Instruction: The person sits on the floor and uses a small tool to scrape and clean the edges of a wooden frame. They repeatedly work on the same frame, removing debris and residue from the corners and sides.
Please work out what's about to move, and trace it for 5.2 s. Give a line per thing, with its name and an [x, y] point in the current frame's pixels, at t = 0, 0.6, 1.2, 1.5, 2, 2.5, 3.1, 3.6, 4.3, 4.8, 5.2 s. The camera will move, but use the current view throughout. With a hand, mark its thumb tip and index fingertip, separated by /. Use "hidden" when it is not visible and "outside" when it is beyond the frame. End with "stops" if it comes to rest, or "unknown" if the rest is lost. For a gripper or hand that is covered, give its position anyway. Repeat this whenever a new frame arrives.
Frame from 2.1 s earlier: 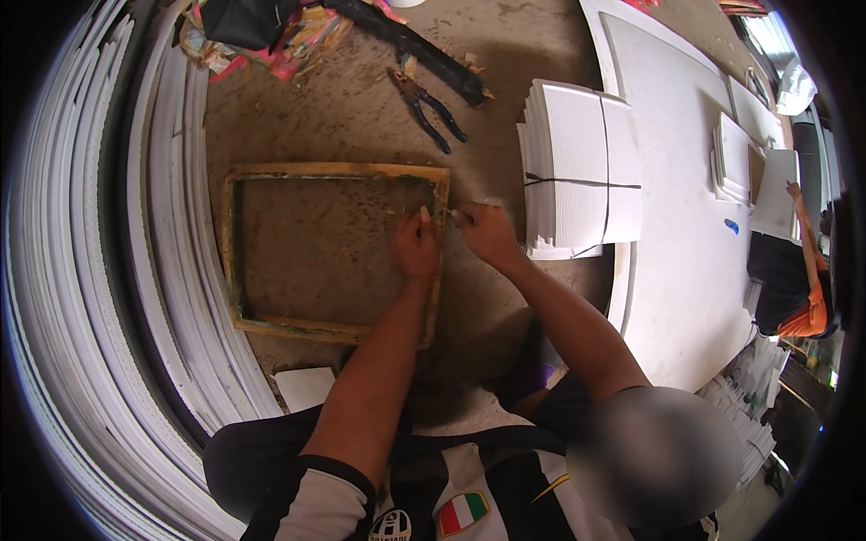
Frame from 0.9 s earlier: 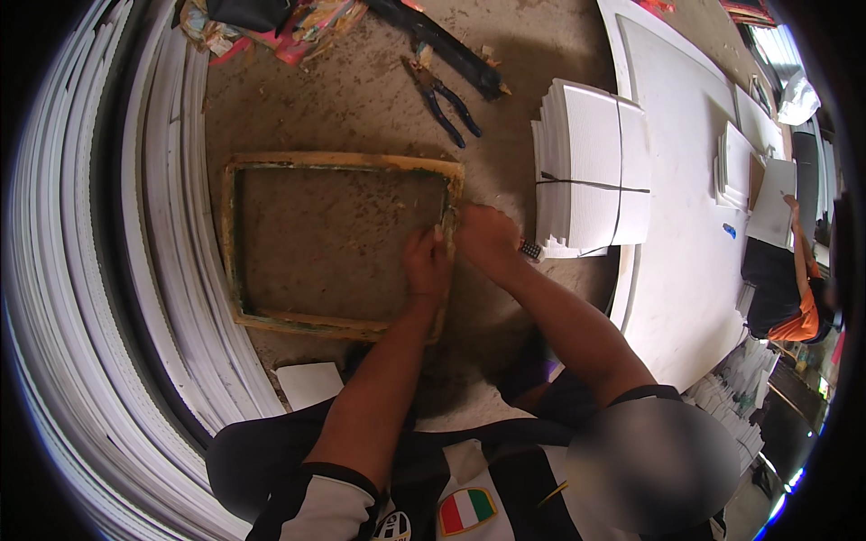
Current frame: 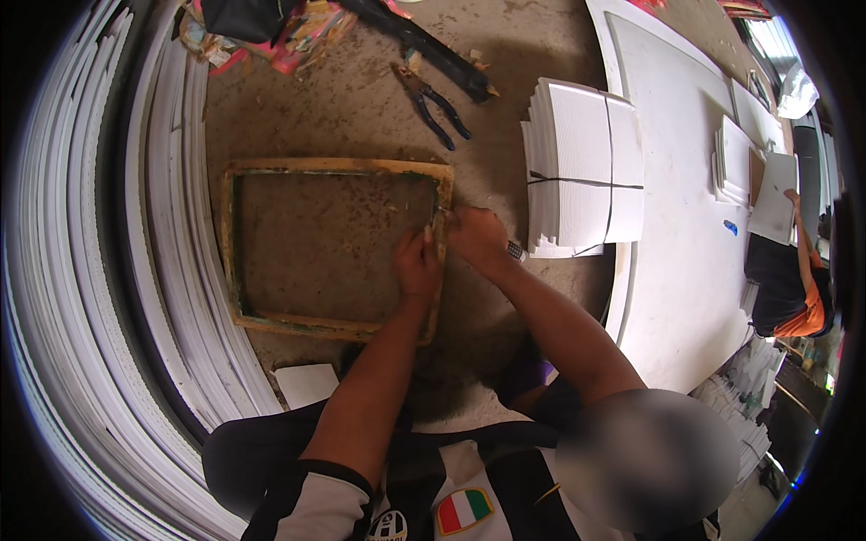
small scraping tool with red and black handle: [482, 233] [472, 241] [486, 240] [488, 236] [487, 235] [489, 235] [498, 200] [493, 221] [475, 235] [474, 239] [477, 260]
right hand: [451, 218]/[458, 224] [449, 207]/[451, 219] [457, 230]/[462, 232] [450, 234]/[455, 233] [462, 230]/[463, 229] [466, 232]/[468, 227] [463, 219]/[465, 213] [469, 227]/[466, 222] [452, 225]/[457, 226] [447, 233]/[455, 236] [449, 226]/[450, 240]

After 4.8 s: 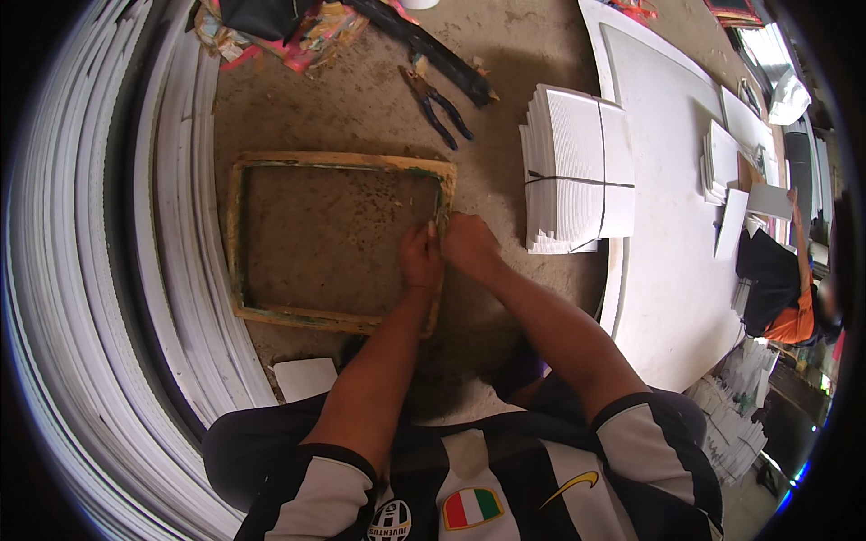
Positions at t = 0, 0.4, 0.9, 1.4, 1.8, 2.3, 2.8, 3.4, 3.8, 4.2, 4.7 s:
small scraping tool with red and black handle: [472, 235] [475, 256] [469, 252] [472, 251] [477, 256] [480, 258] [477, 249] [471, 267] [477, 264] [479, 267] [474, 257]
left hand: [432, 227]/[431, 228] [429, 228]/[429, 227] [429, 227]/[428, 227] [426, 227]/[425, 225] [427, 242]/[425, 236] [431, 244]/[430, 239] [426, 243]/[426, 238] [430, 241]/[427, 238] [429, 253]/[425, 240] stops
right hand: [446, 229]/[454, 233] [448, 223]/[449, 237] [443, 218]/[445, 228] [452, 235]/[456, 235] [448, 240]/[454, 239] [439, 245]/[452, 241] [443, 236]/[450, 237] [450, 228]/[449, 242] [448, 247]/[455, 248] [441, 256]/[455, 248] [447, 246]/[450, 245]

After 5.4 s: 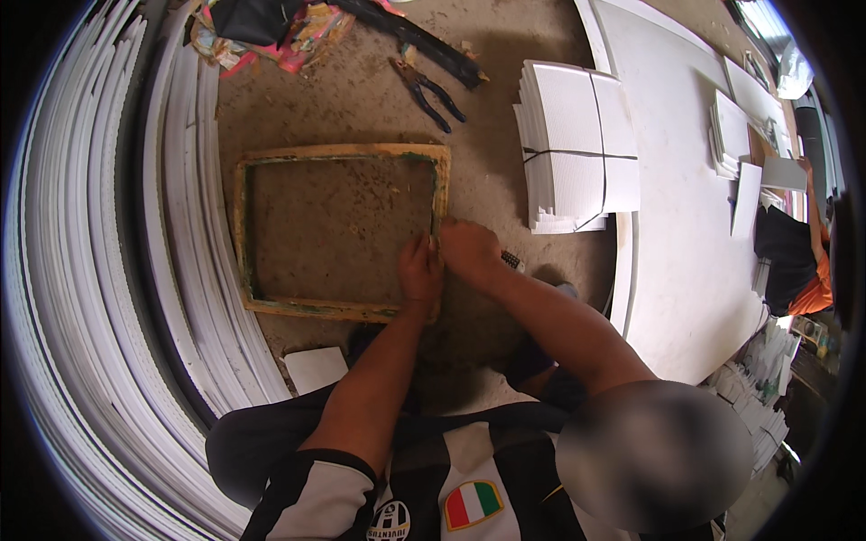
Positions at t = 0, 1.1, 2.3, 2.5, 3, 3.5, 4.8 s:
rectangular wooden frame: [342, 231] [340, 232] [344, 231] [339, 233] [341, 226] [335, 215] [333, 216]
small scraping tool with red and black handle: [483, 246] [475, 257] [479, 261] [481, 250] [478, 261] [480, 235] [480, 228]
left hand: [431, 244]/[428, 231] [429, 248]/[425, 235] [433, 254]/[430, 237] [429, 251]/[430, 241] [431, 242]/[430, 228] [430, 221]/[422, 208] [432, 239]/[425, 222]
right hand: [440, 241]/[452, 234] [449, 245]/[457, 246] [446, 237]/[452, 240] [444, 242]/[452, 242] [451, 222]/[453, 236] [448, 220]/[455, 221] [443, 221]/[452, 222]

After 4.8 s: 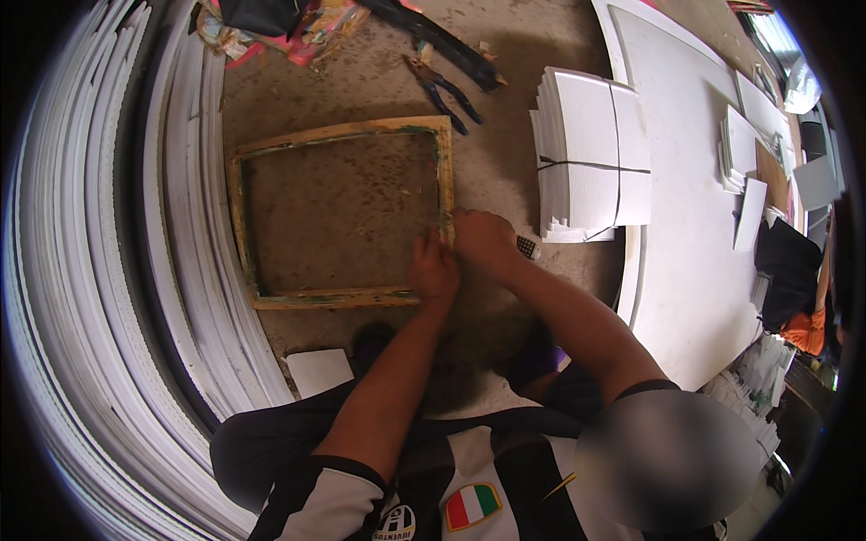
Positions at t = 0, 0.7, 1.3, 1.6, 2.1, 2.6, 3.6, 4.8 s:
small scraping tool with red and black handle: [492, 234] [491, 247] [490, 247] [493, 253] [491, 252] [494, 245] [489, 244] [489, 255]
right hand: [455, 225]/[464, 226] [464, 212]/[464, 226] [458, 232]/[467, 233] [450, 242]/[463, 236] [455, 246]/[465, 236] [455, 237]/[464, 235] [456, 237]/[464, 236] [458, 216]/[460, 230]

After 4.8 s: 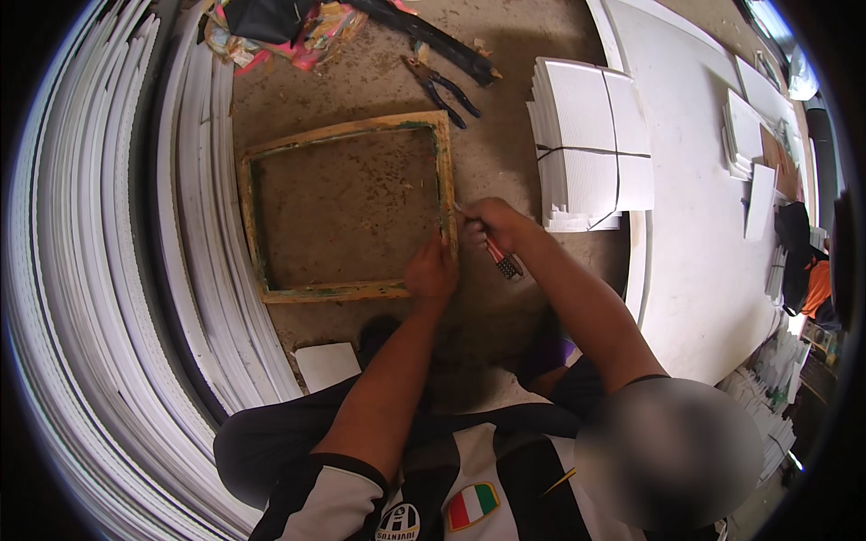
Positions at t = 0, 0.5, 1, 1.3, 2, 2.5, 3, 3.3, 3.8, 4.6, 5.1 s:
right hand: [459, 209]/[461, 223] [460, 236]/[468, 237] [457, 241]/[467, 240] [454, 241]/[466, 241] [449, 235]/[460, 236] [452, 235]/[460, 233] [464, 216]/[464, 228] [466, 231]/[476, 233] [460, 240]/[473, 235] [459, 244]/[468, 236] [467, 225]/[466, 240]

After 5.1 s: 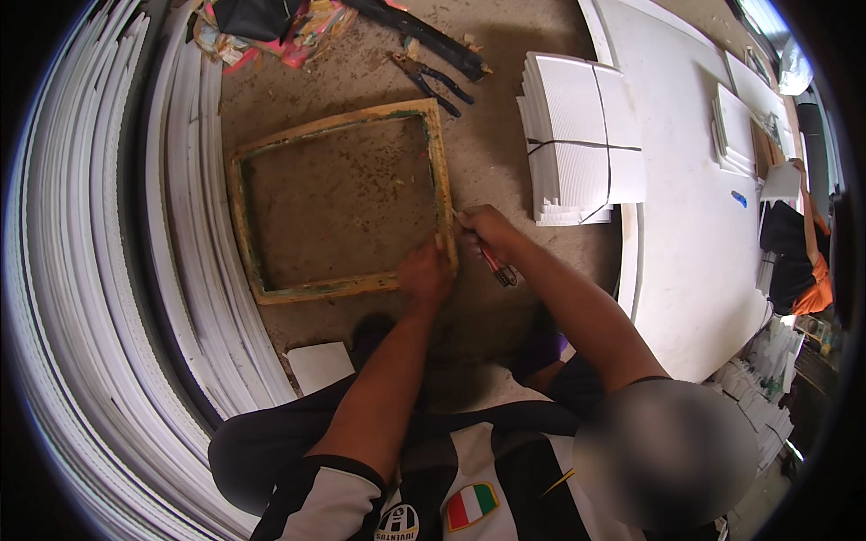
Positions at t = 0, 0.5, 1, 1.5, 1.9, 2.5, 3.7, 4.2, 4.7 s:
small scraping tool with red and black handle: [486, 252] [491, 256] [489, 263] [482, 253] [487, 245] [492, 263] [491, 252] [495, 237] [493, 231]
left hand: [441, 245]/[434, 231] [440, 248]/[433, 247] [446, 261]/[438, 258] [446, 260]/[436, 258] [438, 258]/[433, 259] [439, 261]/[434, 258] [455, 276]/[436, 255] [450, 240]/[431, 217] [444, 242]/[435, 217]
right hand: [458, 220]/[458, 236] [461, 251]/[467, 247] [454, 252]/[461, 246] [451, 243]/[459, 239] [455, 227]/[462, 235] [457, 261]/[464, 250] [464, 230]/[469, 231] [457, 236]/[467, 227] [450, 236]/[463, 218]

